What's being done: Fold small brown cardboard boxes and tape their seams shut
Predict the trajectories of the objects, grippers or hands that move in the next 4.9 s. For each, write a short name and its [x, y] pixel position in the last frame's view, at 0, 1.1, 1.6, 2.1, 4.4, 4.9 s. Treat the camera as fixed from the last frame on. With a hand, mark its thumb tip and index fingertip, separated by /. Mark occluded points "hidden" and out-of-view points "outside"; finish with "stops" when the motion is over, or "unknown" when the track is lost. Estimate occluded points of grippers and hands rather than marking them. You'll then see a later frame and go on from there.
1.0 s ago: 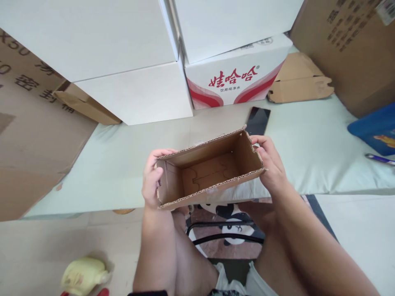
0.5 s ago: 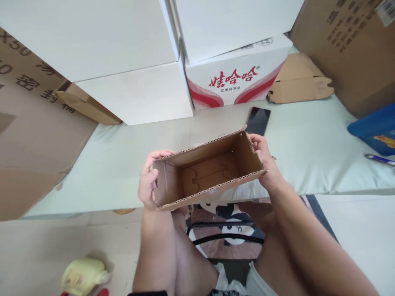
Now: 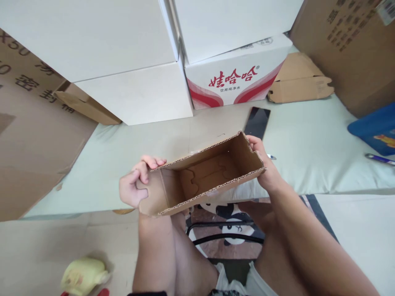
small brown cardboard box: [204, 175] [195, 179] [191, 174] [198, 173] [239, 139] [230, 143]
left hand: [134, 171]/[140, 185] [86, 197]/[115, 200] [50, 195]/[113, 201] [81, 182]/[123, 197] [187, 156]/[188, 156] [180, 152]/[187, 156]

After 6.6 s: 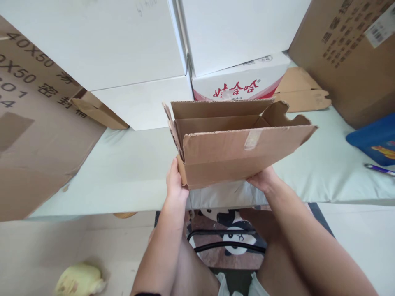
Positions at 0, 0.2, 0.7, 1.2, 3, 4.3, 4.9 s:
small brown cardboard box: [235, 144] [229, 142] [226, 139] [230, 136] [235, 138] [209, 132] [175, 129]
left hand: [181, 160]/[183, 159] [175, 159]/[177, 159] [170, 158]/[172, 160] [174, 158]/[176, 160] [186, 176]/[191, 160] [187, 174]/[180, 153] [163, 164]/[171, 153]
right hand: [246, 153]/[242, 154] [244, 154]/[244, 157] [245, 155]/[247, 158] [248, 152]/[250, 159] [254, 148]/[247, 150] [254, 150]/[251, 153] [250, 158]/[248, 152]

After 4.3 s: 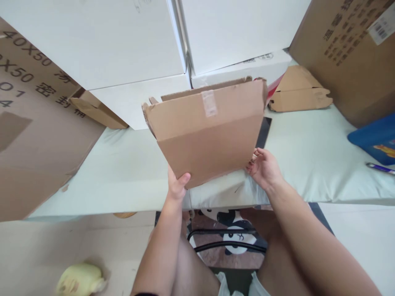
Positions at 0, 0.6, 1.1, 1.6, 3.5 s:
small brown cardboard box: [209, 132] [174, 128] [191, 113] [244, 150] [289, 50]
white utility knife: hidden [249, 153] [268, 146] [276, 152] [319, 138]
left hand: [186, 173]/[180, 153] [162, 163]/[170, 152] [182, 164]/[179, 155] unknown
right hand: [255, 149]/[251, 153] [251, 157]/[249, 152] [264, 145]/[265, 145] [276, 139]/[275, 138] [325, 132]/[316, 131]

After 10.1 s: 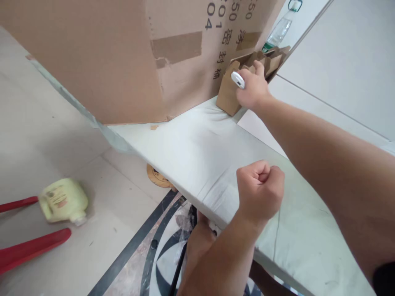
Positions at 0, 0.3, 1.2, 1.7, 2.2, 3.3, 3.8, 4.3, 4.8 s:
small brown cardboard box: [235, 86] [238, 83] [241, 105] [288, 159] [369, 249] [382, 237] [366, 224] [365, 226] [353, 220]
white utility knife: [238, 80] [240, 84] [280, 129] [385, 210] outside outside outside outside outside
left hand: [280, 172]/[255, 187] [293, 175]/[264, 191] [318, 184]/[276, 208] [328, 176]/[291, 209] [373, 196]/[365, 202] outside outside/[365, 187] [378, 237]/[370, 184] [380, 225]/[344, 198]
right hand: [239, 90]/[236, 86] [243, 98]/[239, 94] [267, 136]/[259, 128] unknown

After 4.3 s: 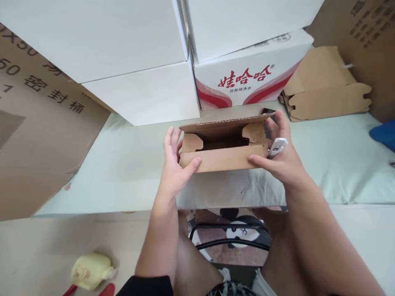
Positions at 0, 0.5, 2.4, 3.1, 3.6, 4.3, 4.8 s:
small brown cardboard box: [225, 146] [225, 144] [253, 217] [253, 230] [247, 211] [250, 205] [250, 206]
white utility knife: [277, 147] [267, 152] [340, 237] [316, 207] [304, 191] [304, 200] outside
left hand: [202, 159]/[173, 127] [199, 150]/[195, 140] [209, 192]/[217, 205] [225, 242]/[228, 209] [221, 220]/[227, 201] [256, 250]/[262, 207] [253, 247]/[268, 210]
right hand: [245, 157]/[272, 110] [241, 171]/[245, 138] [296, 252]/[296, 191] unknown

